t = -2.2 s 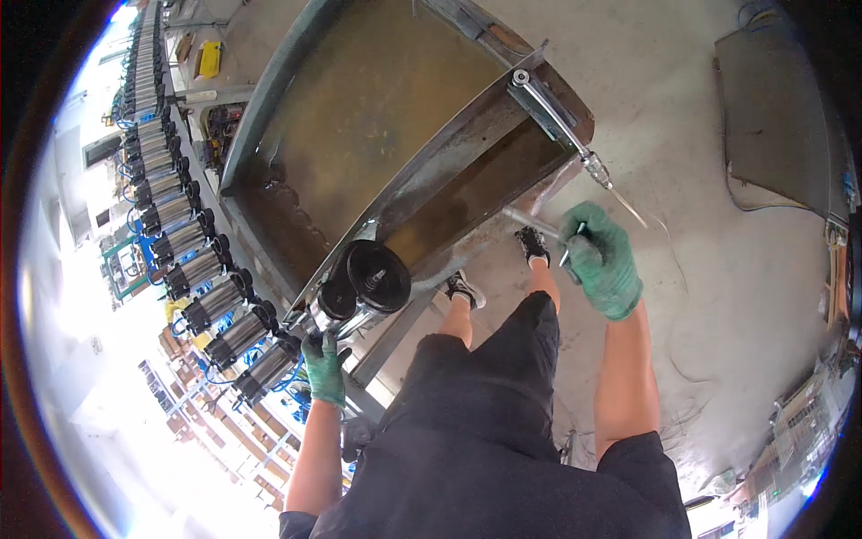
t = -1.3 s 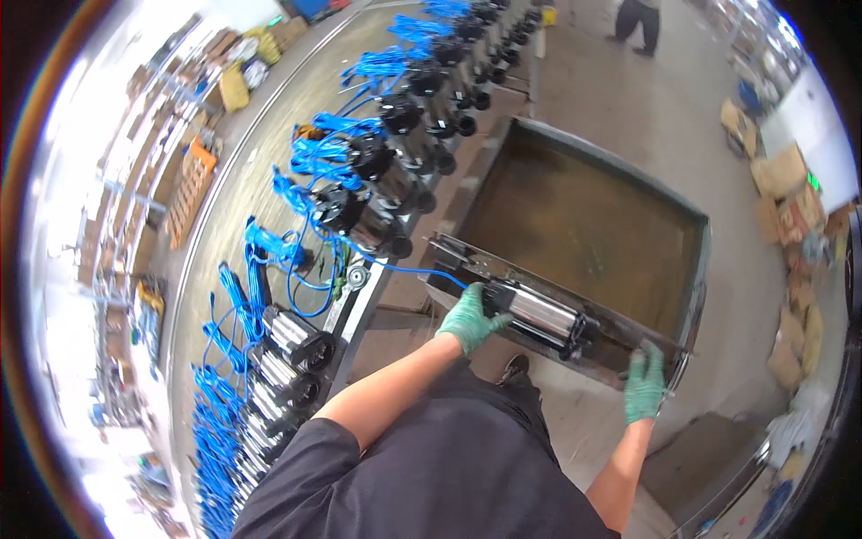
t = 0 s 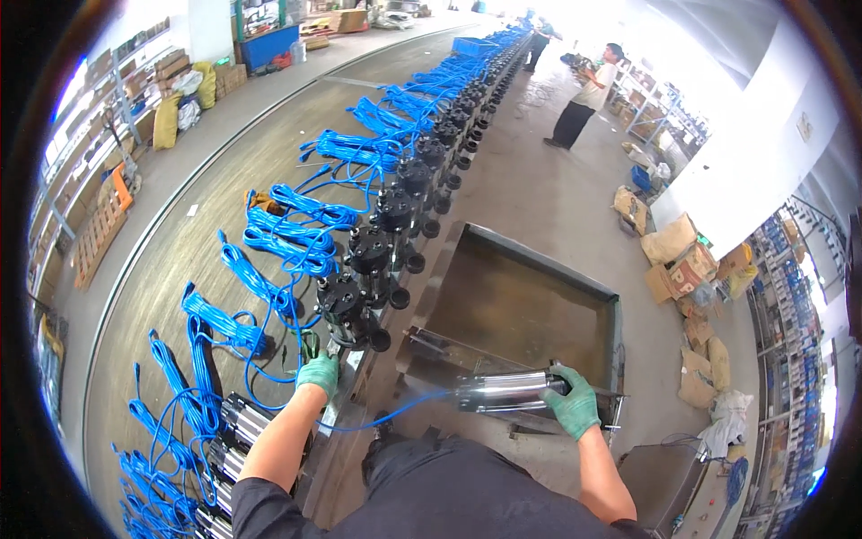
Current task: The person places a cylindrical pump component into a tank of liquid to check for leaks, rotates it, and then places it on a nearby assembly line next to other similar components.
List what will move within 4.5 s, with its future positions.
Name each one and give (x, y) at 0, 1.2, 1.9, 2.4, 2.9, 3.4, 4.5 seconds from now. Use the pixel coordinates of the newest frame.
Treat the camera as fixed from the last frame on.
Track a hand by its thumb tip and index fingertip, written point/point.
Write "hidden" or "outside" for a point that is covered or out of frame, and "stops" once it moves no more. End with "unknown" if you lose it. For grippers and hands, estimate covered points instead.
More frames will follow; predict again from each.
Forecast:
steel pump with blue cable: (509, 392) (245, 327) (185, 389) (197, 371) stops
steel pump with blue cable: (350, 313) (350, 313) hidden hidden hidden hidden (357, 296)
triangular metal flange: hidden (148, 441) (134, 466) (152, 458) (165, 417) (168, 423) (162, 408)
left hand: (330, 379)/(335, 364) (164, 461)/(147, 434) (159, 474)/(144, 463) (173, 449)/(153, 442) (183, 413)/(162, 404) (182, 417)/(164, 413) (326, 289)/(319, 281)
right hand: (543, 395)/(553, 373) (246, 334)/(216, 325) (194, 401)/(194, 409) (215, 424)/(200, 427) (220, 408)/(200, 412) (275, 379)/(257, 371) (438, 393)/(434, 383)

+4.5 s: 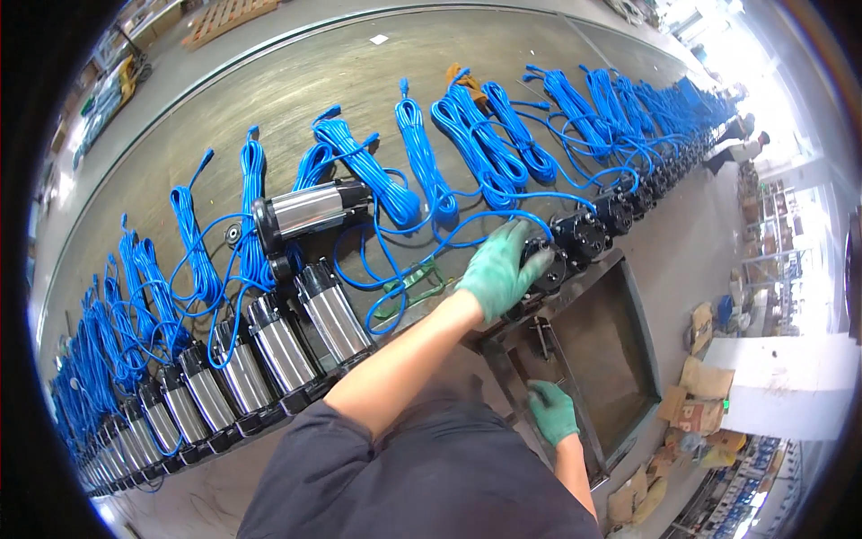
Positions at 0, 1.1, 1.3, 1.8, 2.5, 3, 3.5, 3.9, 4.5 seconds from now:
steel pump with blue cable: (541, 269) (565, 416) (557, 415) (559, 414) (560, 415) (551, 406) stops
metal T-handle tube fitting: hidden hidden hidden hidden hidden (579, 483) (580, 484) (562, 457) (555, 443)
left hand: (545, 257)/(528, 232) (552, 362)/(543, 360) (541, 365)/(524, 367) (553, 391)/(540, 374) (539, 403)/(537, 374) (534, 398)/(532, 365) stops
right hand: (530, 395)/(531, 382) (591, 448)/(597, 435) (588, 446)/(595, 436) (588, 439)/(596, 431) (553, 492)/(554, 487) (564, 491)/(576, 492) (573, 489)/(574, 489) (567, 469)/(565, 461) (565, 446)/(558, 444)

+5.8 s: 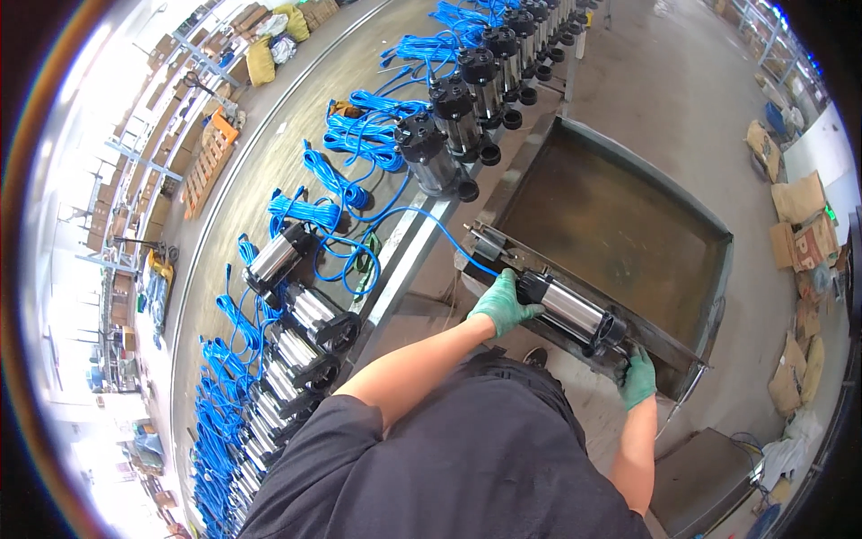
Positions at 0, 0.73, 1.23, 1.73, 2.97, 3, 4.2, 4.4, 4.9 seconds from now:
steel pump with blue cable: (571, 310) (576, 313) (576, 313) (576, 313) (552, 300) (553, 298) (557, 301) (558, 301) (563, 304)
pneumatic ratchet wrench: (688, 385) (688, 385) (688, 385) (688, 385) (688, 385) (688, 385) (629, 381) stops
green-framed glasses: (366, 257) (366, 257) (363, 242) (402, 258) hidden hidden hidden hidden hidden
left hand: (538, 310)/(515, 281) (455, 254)/(443, 244) (372, 240)/(371, 245) (407, 267)/(408, 267) (523, 290)/(512, 265) (522, 291)/(510, 266) (521, 293)/(505, 267) (520, 292)/(504, 266) (526, 295)/(510, 269)
right hand: (632, 351)/(627, 344) (633, 354)/(628, 349) (640, 351)/(634, 348) (638, 348)/(633, 347) (617, 345)/(612, 344) (616, 342)/(609, 346) (636, 348)/(628, 352) stops

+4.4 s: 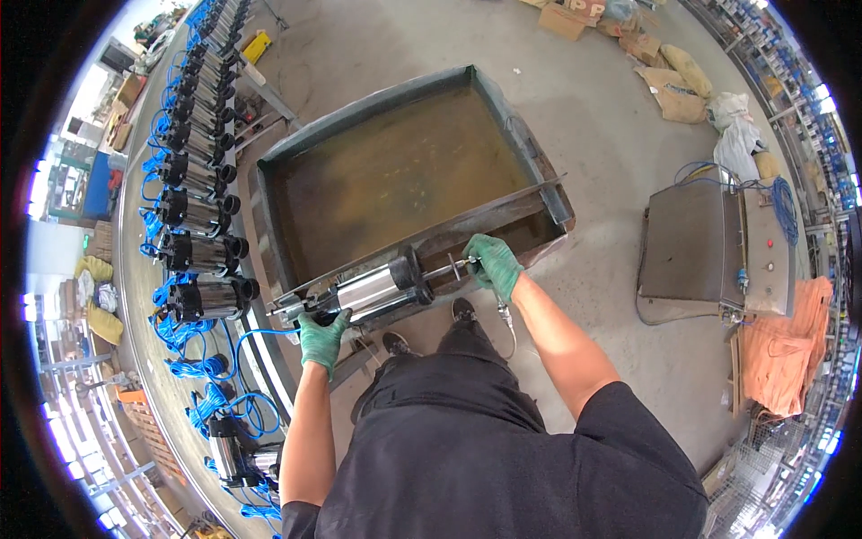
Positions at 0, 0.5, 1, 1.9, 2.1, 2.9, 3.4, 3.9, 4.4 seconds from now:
pneumatic ratchet wrench: (488, 278) (483, 280) (548, 240) (558, 214) stops
metal T-handle tube fitting: (287, 309) (287, 309) (287, 309) (299, 303) (303, 301) (306, 318) (312, 320) stops
left hand: (347, 313)/(321, 308) (350, 312)/(324, 307) (350, 313)/(322, 308) (286, 305)/(281, 302) (288, 298)/(292, 298) (296, 317)/(297, 317) (299, 312)/(311, 306) (315, 327)/(313, 306) (313, 331)/(311, 305)
right hand: (472, 244)/(466, 256) (471, 246)/(466, 256) (533, 220)/(534, 215) (382, 252)/(392, 229) (390, 250)/(396, 236) stops

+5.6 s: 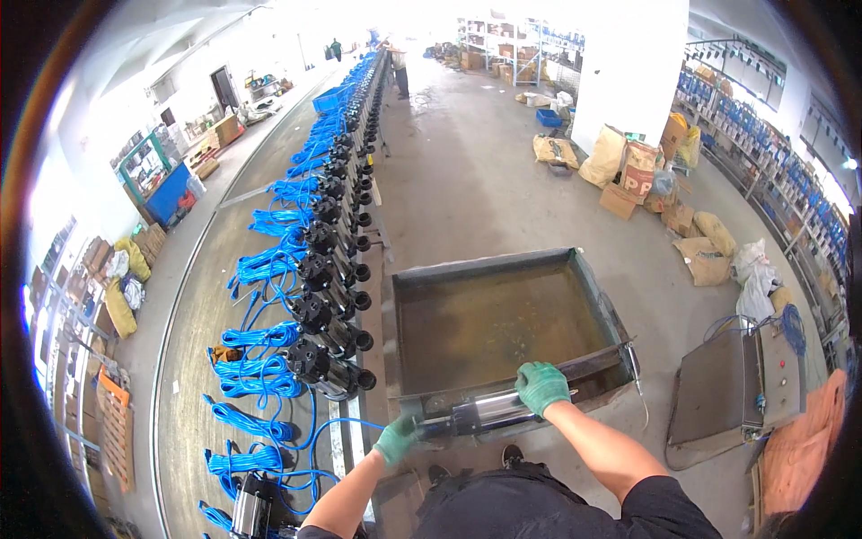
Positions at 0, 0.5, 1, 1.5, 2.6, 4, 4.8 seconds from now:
pneumatic ratchet wrench: (633, 364) (633, 364) (633, 364) (633, 364) (633, 364) (391, 451) (403, 453)
left hand: (426, 431)/(425, 417) (428, 425)/(433, 422) (425, 420)/(418, 421) (427, 428)/(431, 419) (406, 433)/(402, 414) (382, 415)/(392, 425) (400, 413)/(407, 421)
right hand: (523, 377)/(527, 374) (527, 377)/(530, 375) (525, 377)/(529, 375) (524, 377)/(528, 375) (547, 364)/(549, 360) (521, 380)/(523, 376) (527, 377)/(527, 374)

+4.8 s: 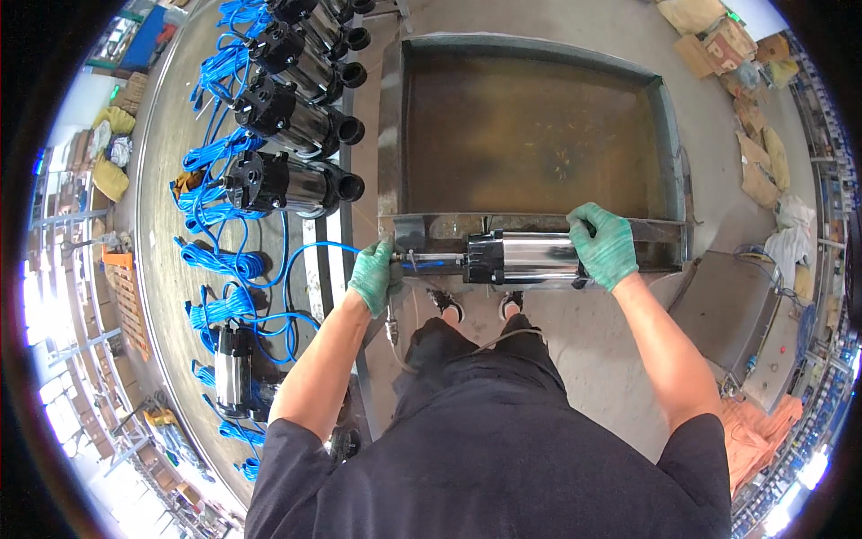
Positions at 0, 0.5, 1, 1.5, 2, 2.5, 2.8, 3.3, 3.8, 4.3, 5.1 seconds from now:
steel pump with blue cable: (529, 257) (531, 261) (590, 274) (590, 274) (543, 270) (636, 244) (629, 180) (557, 155) (537, 159) stops
pneumatic ratchet wrench: (391, 288) (385, 283) (568, 262) (677, 247) (689, 252) stops
metal T-handle tube fitting: (434, 256) (434, 256) (434, 256) (434, 256) (434, 256) (529, 198) (536, 144) (493, 152) (478, 160) (469, 160) (469, 160)
left hand: (389, 236)/(398, 248) (377, 233)/(388, 244) (559, 225)/(561, 212) (429, 287)/(432, 278) (412, 284)/(410, 276) (472, 275)/(458, 259) (415, 234)/(407, 231) (448, 170)/(437, 188) (445, 176)/(435, 193) (442, 176)/(430, 192) (435, 175)/(424, 191)
right hand: (573, 223)/(573, 218) (570, 225)/(571, 220) (585, 307)/(592, 282) (673, 267)/(679, 265) (576, 247)/(580, 231) (721, 222)/(710, 215) (700, 169)/(700, 160) (598, 150)/(601, 135) (569, 156)/(573, 139) (643, 181)/(644, 178) (642, 178)/(644, 181)

